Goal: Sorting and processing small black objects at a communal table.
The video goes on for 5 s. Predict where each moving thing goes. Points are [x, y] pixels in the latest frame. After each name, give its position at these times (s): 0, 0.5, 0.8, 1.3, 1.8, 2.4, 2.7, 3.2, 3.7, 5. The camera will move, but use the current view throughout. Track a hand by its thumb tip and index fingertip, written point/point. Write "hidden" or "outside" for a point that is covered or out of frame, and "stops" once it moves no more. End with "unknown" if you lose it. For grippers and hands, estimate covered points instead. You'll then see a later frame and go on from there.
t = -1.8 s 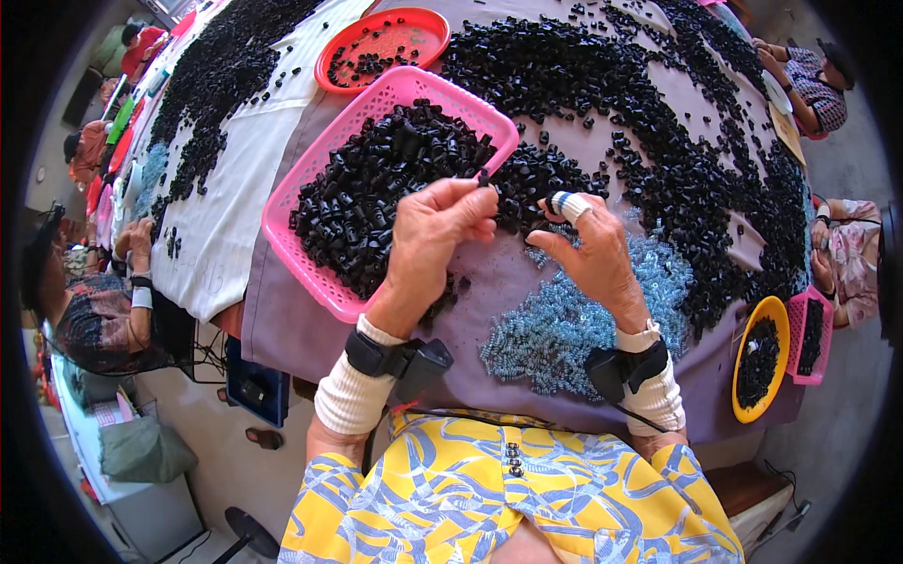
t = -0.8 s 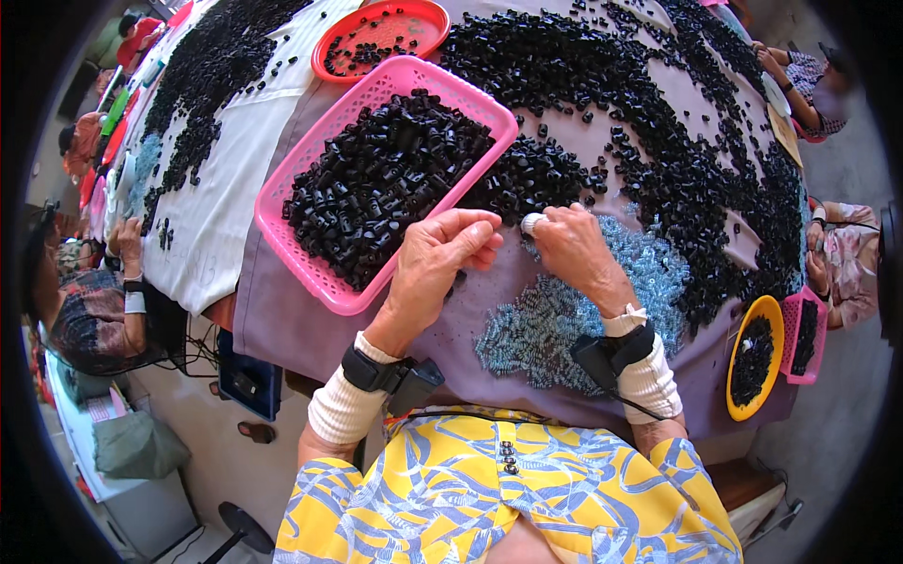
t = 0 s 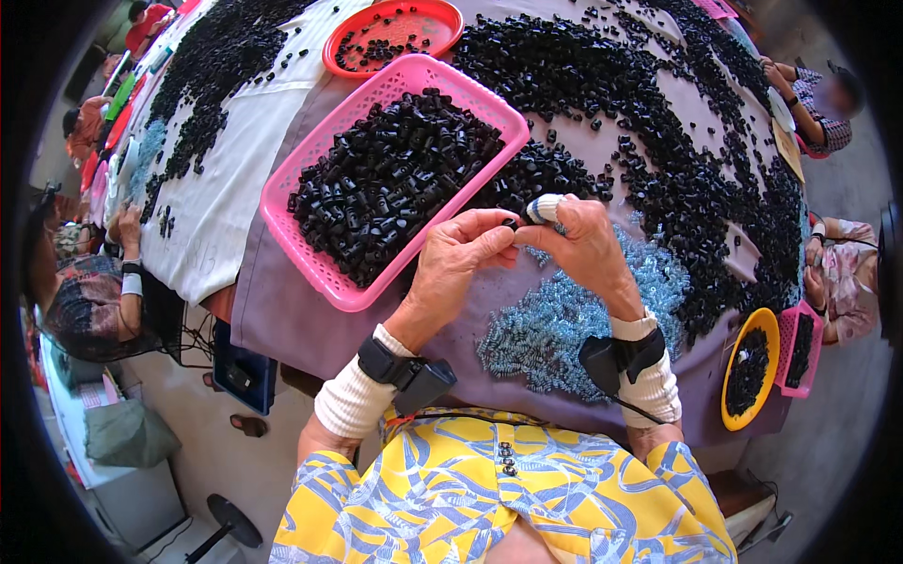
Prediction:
small black plastic cap: [511, 224] [503, 237] [504, 242] [503, 232] [508, 237] [521, 245] [522, 260] [497, 228] [435, 194] hidden
small translucent blue insert: hidden hidden [525, 256] [518, 239] [520, 237] [530, 244] [519, 238] [500, 228] hidden hidden
left hand: [502, 231]/[511, 216] [495, 238]/[503, 234] [507, 247]/[510, 240] [509, 239]/[509, 228] [517, 245]/[515, 230] [524, 258]/[525, 240] [524, 271]/[526, 257] [499, 242]/[504, 222] [444, 200]/[445, 184] unknown
right hand: [523, 231]/[539, 228] [536, 248]/[536, 249] [536, 260]/[545, 261] [542, 245]/[554, 246] [524, 240]/[530, 251] [539, 248]/[545, 239] [535, 266]/[548, 260] [527, 249]/[533, 238] [503, 255]/[480, 233] [542, 256]/[542, 251]

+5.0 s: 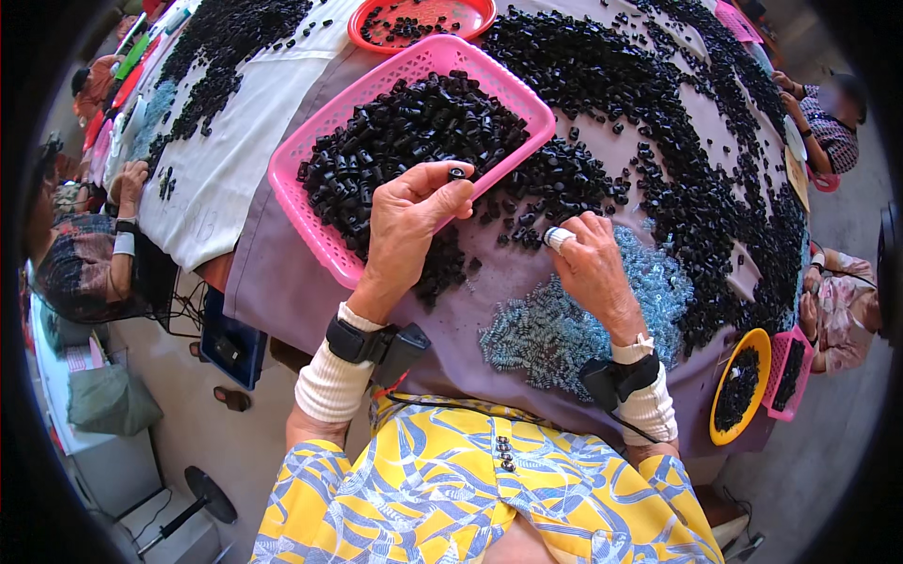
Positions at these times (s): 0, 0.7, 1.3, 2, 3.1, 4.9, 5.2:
small black plastic cap: hidden [480, 189] [531, 221] [522, 211] [538, 216] [533, 220] [530, 225]
right hand: [554, 251]/[555, 246] [548, 245]/[557, 238] [536, 249]/[559, 238] [543, 230]/[552, 224] [554, 224]/[565, 211] [552, 230]/[554, 226] [551, 237]/[552, 232]

